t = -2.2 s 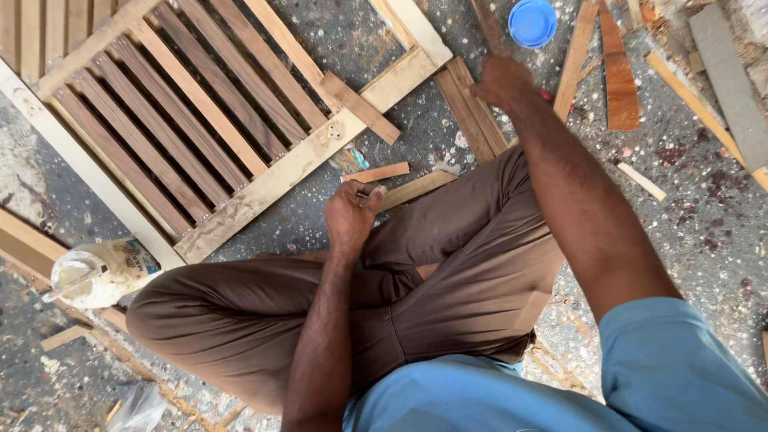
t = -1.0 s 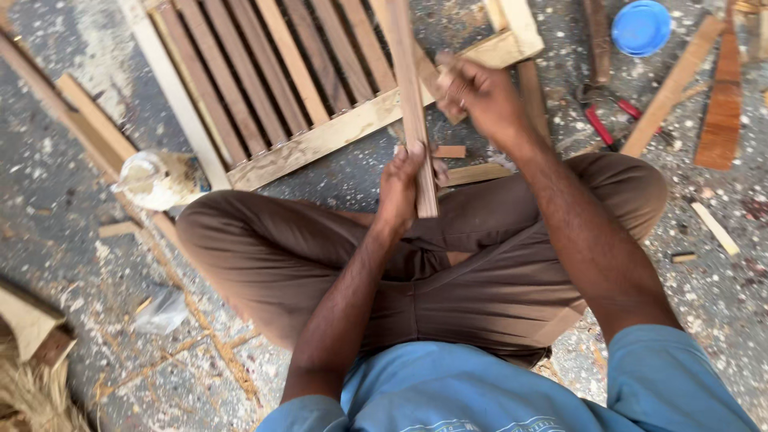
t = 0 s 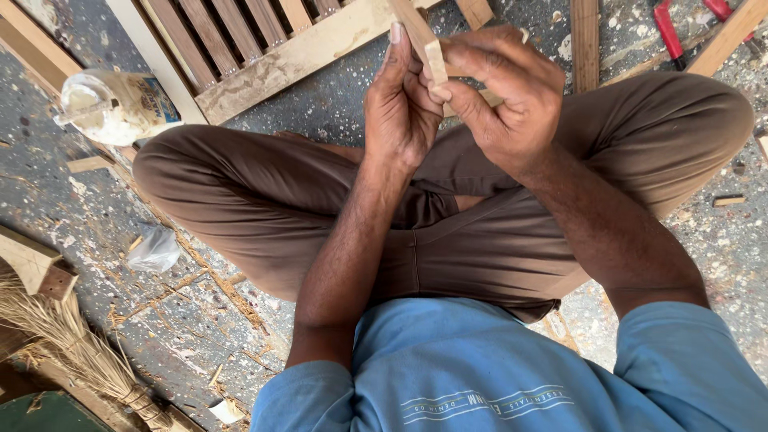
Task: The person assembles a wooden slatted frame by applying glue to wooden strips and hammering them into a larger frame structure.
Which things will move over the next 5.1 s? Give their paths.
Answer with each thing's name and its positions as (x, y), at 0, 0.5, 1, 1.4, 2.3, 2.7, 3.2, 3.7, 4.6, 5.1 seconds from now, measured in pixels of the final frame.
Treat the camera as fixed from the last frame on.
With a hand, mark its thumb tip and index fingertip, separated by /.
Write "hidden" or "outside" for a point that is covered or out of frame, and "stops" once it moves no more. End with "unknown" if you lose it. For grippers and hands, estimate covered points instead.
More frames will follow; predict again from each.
brown wooden slat: (408, 18) (411, 30) (410, 63) (395, 96) (363, 77) (298, 58) (275, 60) (265, 32) (275, 48) (276, 25)
white glue jar: (114, 108) (114, 108) (114, 108) (114, 108) (114, 108) (114, 108) (114, 108) (114, 108) (52, 206) (82, 108)
thin wooden glue applicator stick: (82, 110) (82, 110) (82, 110) (82, 110) (82, 110) (82, 110) (82, 110) (82, 110) (18, 214) (84, 154)
left hand: (389, 39)/(419, 28) (408, 66)/(426, 47) (400, 95)/(415, 81) (392, 125)/(410, 112) (391, 119)/(398, 106) (352, 116)/(356, 73) (324, 125)/(345, 81) (292, 134)/(268, 109) (128, 170)/(48, 192) (197, 119)/(24, 72)
right hand: (441, 87)/(445, 51) (448, 115)/(454, 95) (444, 154)/(453, 128) (430, 181)/(434, 155) (477, 136)/(471, 105) (416, 129)/(414, 117) (402, 162)/(398, 133) (356, 125)/(351, 85) (341, 117)/(338, 95) (206, 151)/(181, 104)

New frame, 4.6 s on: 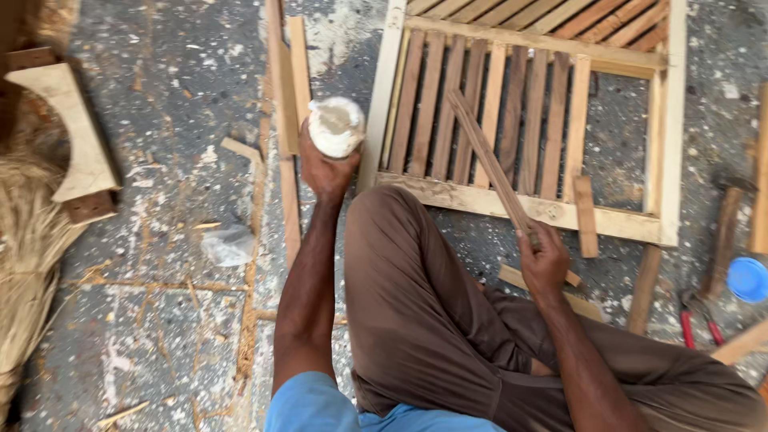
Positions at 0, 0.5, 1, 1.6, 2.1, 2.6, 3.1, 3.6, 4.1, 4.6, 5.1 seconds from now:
brown wooden slat: (492, 166) (508, 157) (526, 147) (526, 147) (526, 147) (526, 147) (526, 147) (526, 147) (517, 136) (538, 121) (583, 140)
white glue jar: (335, 128) (509, 127) (517, 151) (511, 155) (513, 147) (518, 134) (354, 104) (375, 125) stops
thin wooden glue applicator stick: (335, 118) (519, 149) (568, 196) (568, 181) (567, 170) (546, 203) (684, 239) (642, 221) (678, 230) (674, 235) (621, 258)
left hand: (362, 148)/(310, 115) (500, 169)/(501, 90) (518, 190)/(543, 126) (514, 197)/(542, 135) (506, 182)/(515, 113) (524, 171)/(516, 100) (390, 114)/(343, 87) (355, 92)/(330, 80) (546, 171)/(514, 136) (556, 159)/(545, 149) (592, 157)/(594, 144)
right hand: (520, 233)/(529, 220) (527, 191)/(556, 165) (608, 224)/(620, 214) (559, 180)/(558, 193) (622, 182)/(616, 177) (614, 211)/(604, 207) (742, 272)/(730, 269) (711, 252)/(701, 251) (737, 259)/(730, 248) (722, 263)/(723, 259) (669, 293)/(674, 278)

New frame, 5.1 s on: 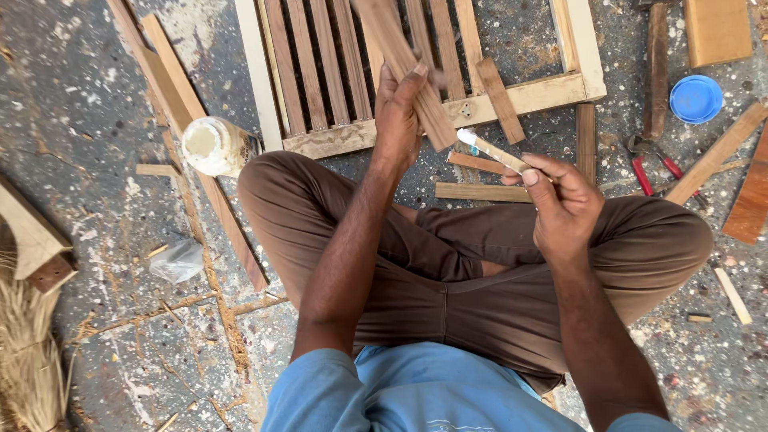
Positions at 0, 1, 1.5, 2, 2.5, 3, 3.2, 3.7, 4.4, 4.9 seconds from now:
brown wooden slat: (398, 58) (378, 73) (372, 71) (389, 48) outside outside outside outside outside outside
thin wooden glue applicator stick: (498, 154) (480, 160) (478, 175) (535, 136) (639, 43) outside outside outside outside outside
left hand: (417, 70)/(419, 54) (411, 88)/(407, 74) (408, 84)/(405, 69) (431, 81)/(417, 49) outside (497, 38)/outside (495, 41)/outside (495, 43)/outside (498, 49)/outside (500, 34)/outside
right hand: (530, 174)/(529, 157) (508, 184)/(506, 173) (508, 198)/(505, 183) (567, 167)/(570, 150) (675, 86)/(681, 67) outside outside outside outside outside

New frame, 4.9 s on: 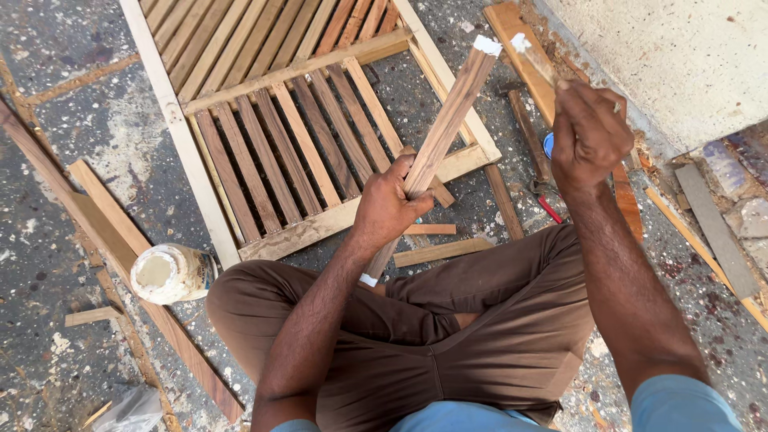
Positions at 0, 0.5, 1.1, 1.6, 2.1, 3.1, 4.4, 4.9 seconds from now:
brown wooden slat: (437, 144) (436, 144) (434, 138) (391, 137) (404, 140) (401, 139) (406, 146) (413, 148)
thin wooden glue applicator stick: (536, 60) (524, 64) (525, 72) (507, 86) (471, 105) (483, 113) (470, 134) (491, 98)
left hand: (431, 193)/(420, 158) (430, 193)/(421, 159) (425, 185)/(415, 146) (408, 160)/(405, 149) (396, 163)/(400, 135) (394, 162)/(399, 130) (398, 164)/(402, 135) (403, 166)/(405, 140)
right hand: (565, 91)/(557, 89) (552, 88)/(543, 86) (561, 104)/(550, 94) (531, 116)/(539, 96) (485, 134)/(497, 111) (511, 132)/(511, 120) (509, 148)/(500, 140) (526, 102)/(521, 94)

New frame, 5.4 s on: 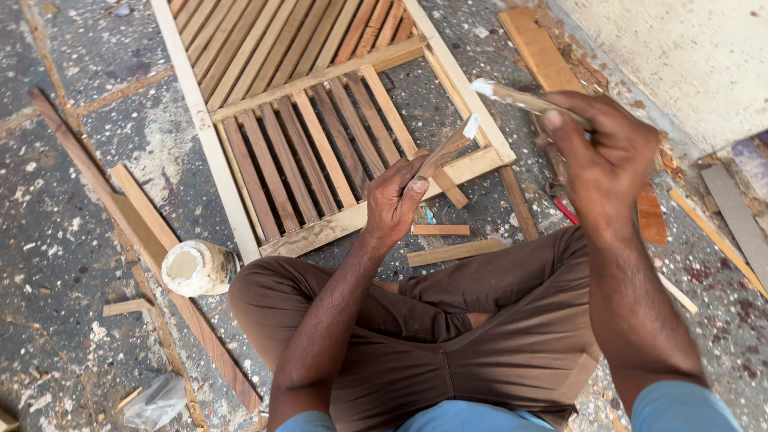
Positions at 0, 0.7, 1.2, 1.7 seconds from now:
brown wooden slat: (433, 162) (333, 197) (370, 202) (361, 207)
thin wooden glue applicator stick: (528, 102) (494, 231) (473, 223) (422, 233)
left hand: (420, 178)/(426, 154) (268, 180)/(301, 159) (317, 208)/(336, 186) (310, 221)/(327, 199)
right hand: (553, 106)/(551, 95) (511, 248)/(512, 229) (483, 253)/(487, 227) (427, 251)/(429, 231)

